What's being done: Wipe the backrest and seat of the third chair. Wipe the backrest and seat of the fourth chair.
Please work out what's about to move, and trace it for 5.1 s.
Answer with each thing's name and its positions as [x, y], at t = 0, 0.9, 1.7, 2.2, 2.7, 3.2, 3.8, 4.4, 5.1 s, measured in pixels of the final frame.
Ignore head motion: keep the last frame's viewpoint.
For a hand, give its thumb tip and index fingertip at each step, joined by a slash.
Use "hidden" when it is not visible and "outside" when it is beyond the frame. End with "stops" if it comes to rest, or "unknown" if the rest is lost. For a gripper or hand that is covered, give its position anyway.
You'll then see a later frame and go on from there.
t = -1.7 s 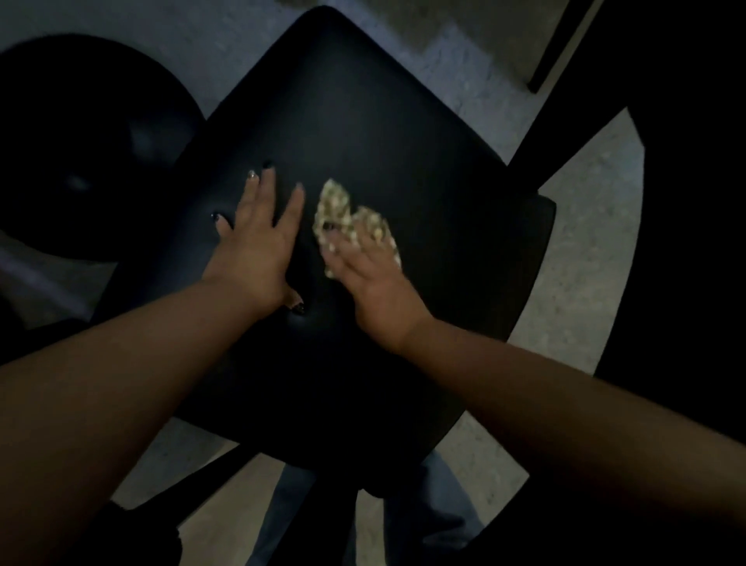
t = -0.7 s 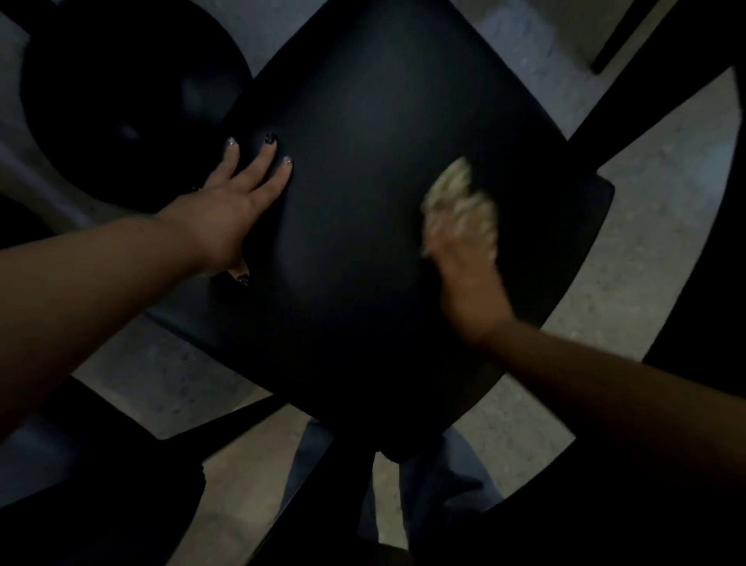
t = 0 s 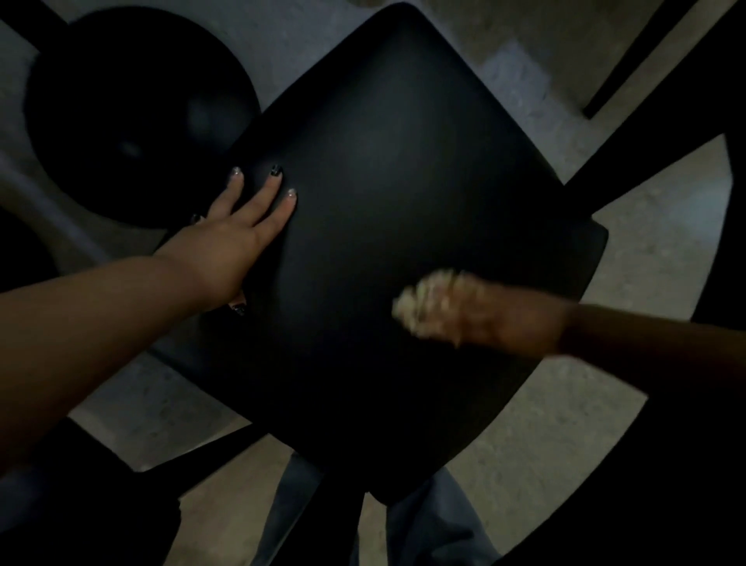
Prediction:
checkered cloth: [434, 303] [291, 134] outside hidden outside outside outside hidden hidden
black padded chair with wooden arms: [390, 263] [390, 263] [390, 263] [390, 263] [474, 363] [466, 352] [394, 275] [517, 479] [517, 479]
left hand: [235, 301]/[291, 190] [245, 289]/[288, 191] [285, 246]/[287, 128] outside/[738, 105] outside/[710, 296] outside/[702, 290] outside/[620, 190] outside unknown
right hand: [455, 325]/[417, 306] [304, 193]/[263, 159] [406, 25]/outside unknown

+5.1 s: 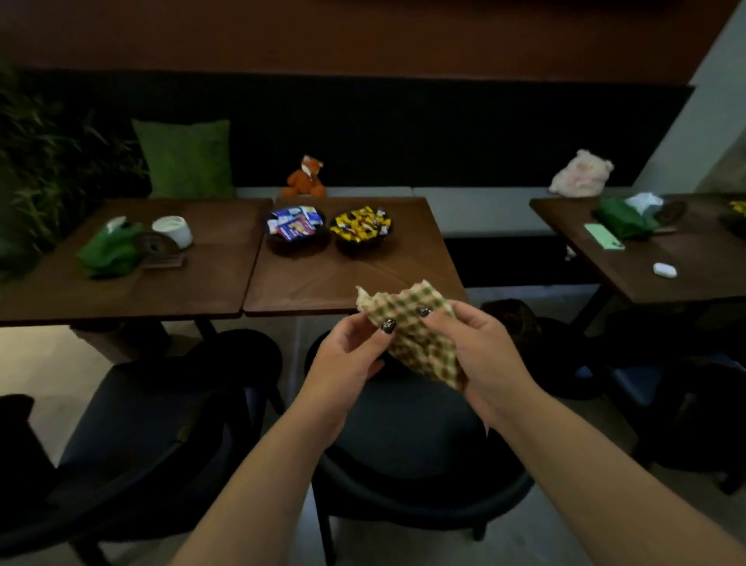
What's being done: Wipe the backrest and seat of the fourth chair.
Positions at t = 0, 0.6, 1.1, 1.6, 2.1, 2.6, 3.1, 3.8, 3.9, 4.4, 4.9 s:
checkered cloth: [416, 330] [15, 423] outside [4, 373] outside [183, 293] outside outside outside outside outside
left hand: [383, 330]/[385, 315] [37, 368]/[53, 341] outside outside outside [16, 207]/[102, 246] outside outside outside outside outside
right hand: [421, 316]/[410, 311] [59, 380]/[54, 377] outside [5, 282]/[41, 318] outside [230, 222]/[230, 245] [62, 104]/[87, 6] outside outside outside outside

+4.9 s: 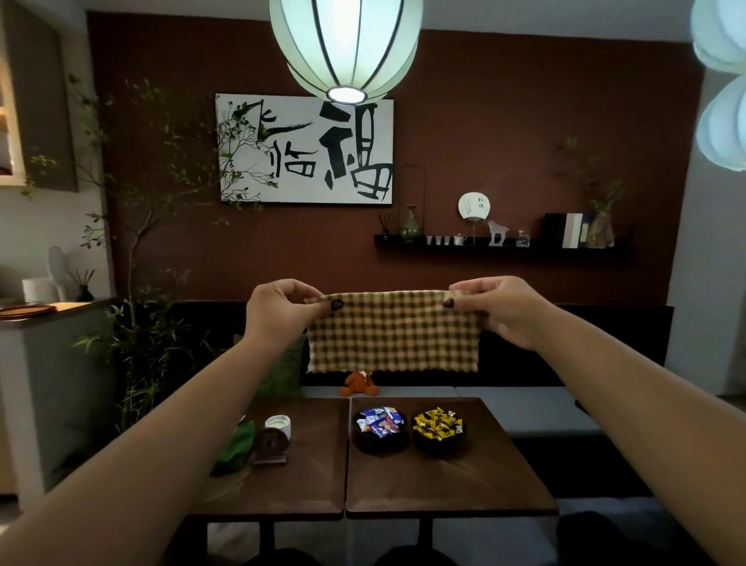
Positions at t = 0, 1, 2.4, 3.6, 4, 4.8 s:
checkered cloth: [394, 331] [406, 365] outside outside outside outside
left hand: [336, 302]/[322, 300] [379, 324]/[399, 331] outside outside outside outside
right hand: [447, 306]/[447, 295] [394, 317]/[395, 312] outside outside outside outside

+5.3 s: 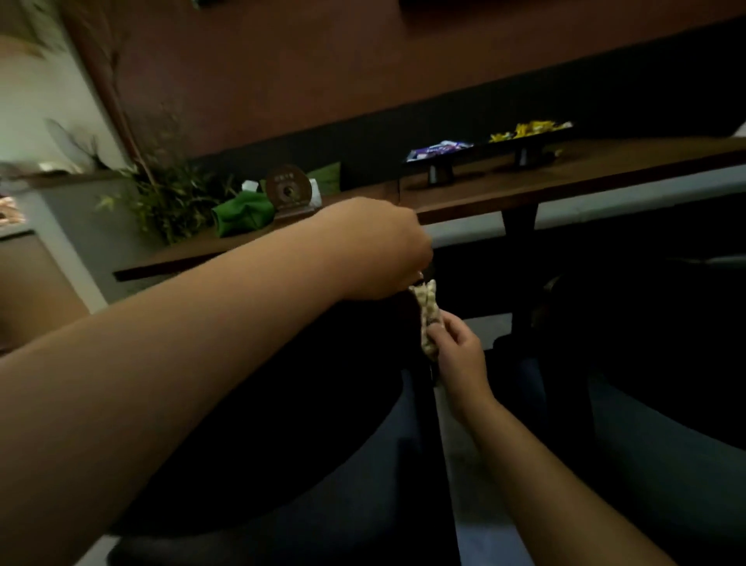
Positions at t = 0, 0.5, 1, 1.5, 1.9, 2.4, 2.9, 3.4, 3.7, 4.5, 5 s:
checkered cloth: [428, 315] [419, 339] [423, 375] [429, 390] outside [456, 495] [405, 279] [310, 281] [283, 285] outside outside
left hand: [419, 267]/[420, 262] [404, 493]/[415, 452] [412, 540]/[394, 491] [410, 540]/[382, 489] [411, 535]/[382, 484] [408, 532]/[385, 478] [349, 488]/[359, 448] [312, 473]/[329, 456] [244, 509]/[233, 487] outside outside/[40, 333]
right hand: [427, 330]/[420, 314] [413, 343]/[421, 320] [416, 384]/[428, 354] [414, 402]/[426, 376] [460, 550]/[448, 552] [450, 488]/[436, 480] [400, 291]/[390, 277] [310, 273]/[314, 305] [284, 279]/[289, 324] outside outside

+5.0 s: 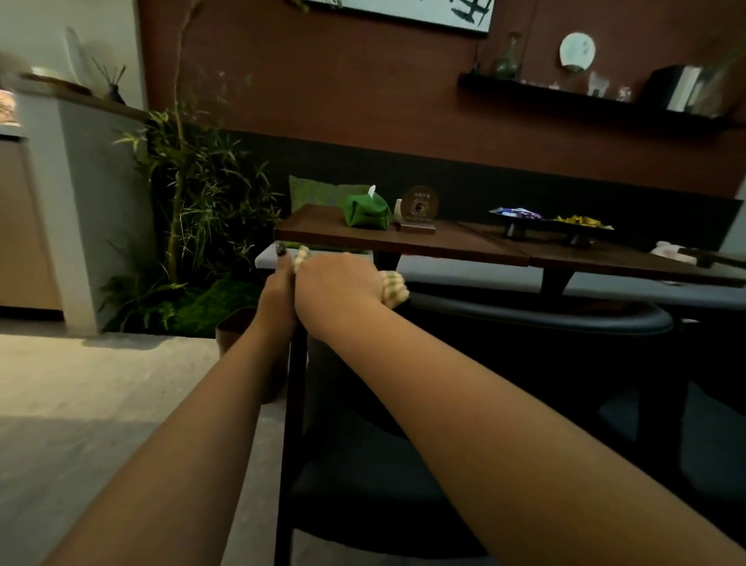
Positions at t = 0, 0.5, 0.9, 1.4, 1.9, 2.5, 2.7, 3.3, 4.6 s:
checkered cloth: [356, 278] [451, 299] [449, 304] [361, 297] [334, 328] [340, 306] [351, 400] [392, 400] [677, 307]
left hand: [290, 256]/[313, 269] [307, 265]/[330, 284] [322, 282]/[338, 260] [283, 436]/[332, 403] [317, 466]/[373, 426] [316, 475]/[370, 433] [345, 473]/[405, 440] [382, 451]/[427, 425] [645, 351]/[592, 316]
right hand: [302, 273]/[311, 281] [409, 288]/[416, 301] [438, 319]/[435, 312] [308, 314]/[298, 277] [300, 369]/[298, 353] [339, 346]/[341, 308] [374, 436]/[350, 410] [424, 430]/[401, 414] [686, 325]/[666, 301]

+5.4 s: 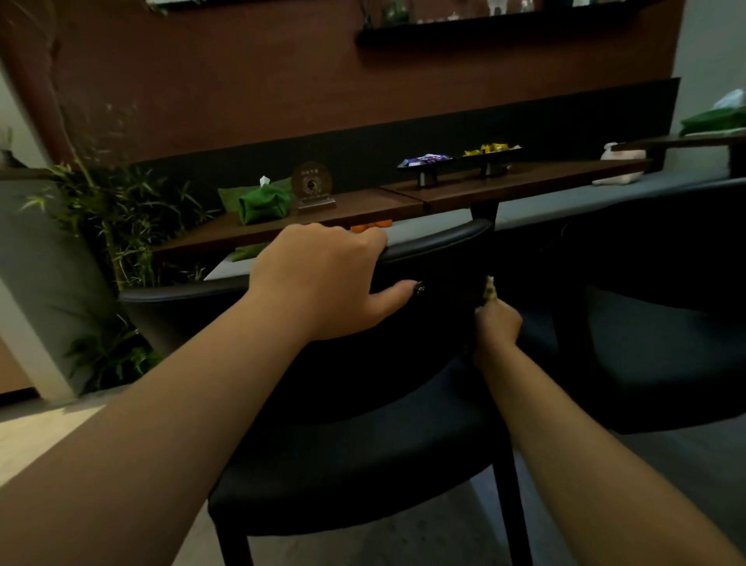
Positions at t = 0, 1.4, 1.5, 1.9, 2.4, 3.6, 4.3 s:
checkered cloth: [490, 294] [444, 246] [348, 312] [323, 379] [294, 380] [300, 371] [355, 313]
left hand: [419, 280]/[374, 257] [248, 247]/[242, 285] [251, 247]/[250, 283] [198, 257]/[218, 279] [189, 265]/[191, 310] [145, 277]/[182, 285] [235, 246]/[215, 296]
right hand: [483, 291]/[467, 303] [428, 281]/[443, 233] [344, 339]/[328, 303] [308, 416]/[274, 396] [257, 421]/[232, 396] [278, 401]/[246, 386] [360, 335]/[326, 313]

